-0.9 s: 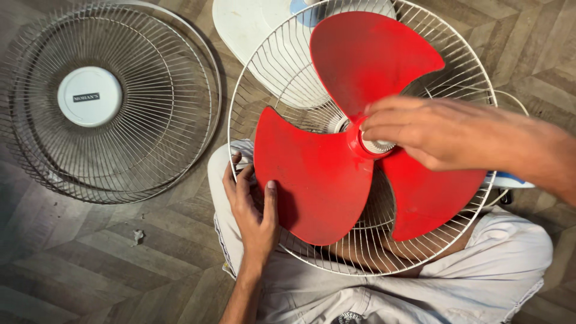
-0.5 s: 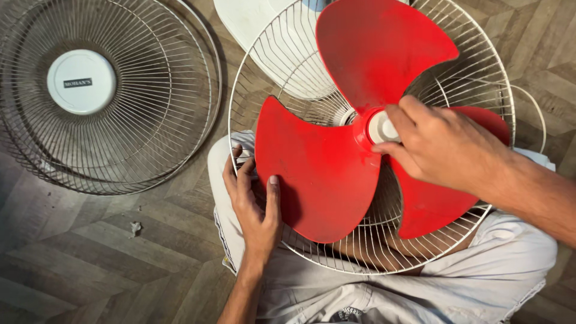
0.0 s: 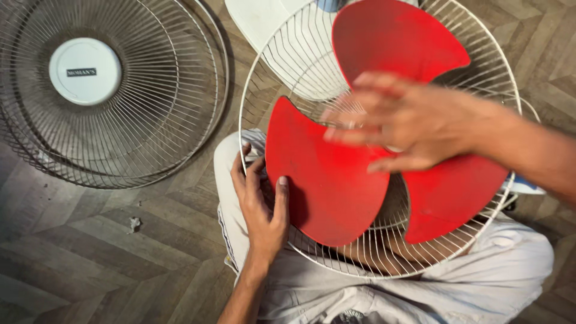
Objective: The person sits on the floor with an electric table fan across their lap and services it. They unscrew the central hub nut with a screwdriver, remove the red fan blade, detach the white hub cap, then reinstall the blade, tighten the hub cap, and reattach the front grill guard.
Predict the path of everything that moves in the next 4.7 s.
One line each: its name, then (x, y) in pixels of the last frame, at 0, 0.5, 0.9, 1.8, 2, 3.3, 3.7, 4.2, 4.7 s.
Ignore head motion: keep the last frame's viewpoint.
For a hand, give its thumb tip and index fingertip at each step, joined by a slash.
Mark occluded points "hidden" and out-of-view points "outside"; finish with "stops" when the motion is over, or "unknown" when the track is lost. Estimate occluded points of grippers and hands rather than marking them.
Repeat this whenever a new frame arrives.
right hand: (365, 173)/(325, 133) (344, 118)/(344, 64) (379, 71)/(393, 3) (384, 142)/(370, 74) (354, 165)/(313, 144) (366, 75)/(392, 24) (366, 160)/(325, 149) (377, 59)/(418, 9) (343, 97)/(321, 57)

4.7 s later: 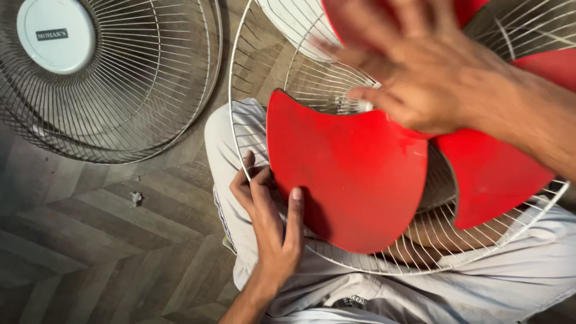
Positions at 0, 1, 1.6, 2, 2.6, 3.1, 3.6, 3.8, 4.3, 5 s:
wire front fan grill with white badge: (72, 47) (72, 47) (72, 47) (72, 47) (65, 59) (61, 56) (66, 54) (35, 46) outside (340, 128)
left hand: (295, 188)/(274, 167) (300, 189)/(282, 170) (276, 207)/(243, 176) (119, 139)/(47, 136) (168, 137)/(85, 75) (147, 129)/(72, 127) (146, 130)/(74, 127) (96, 131)/(5, 128) outside outside
right hand: (360, 97)/(330, 48) (401, 61)/outside (514, 136)/(558, 86) outside (538, 221)/(556, 211) (524, 225)/(554, 213) (516, 228)/(547, 220) (516, 226)/(543, 220) (531, 230)/(555, 220) unknown

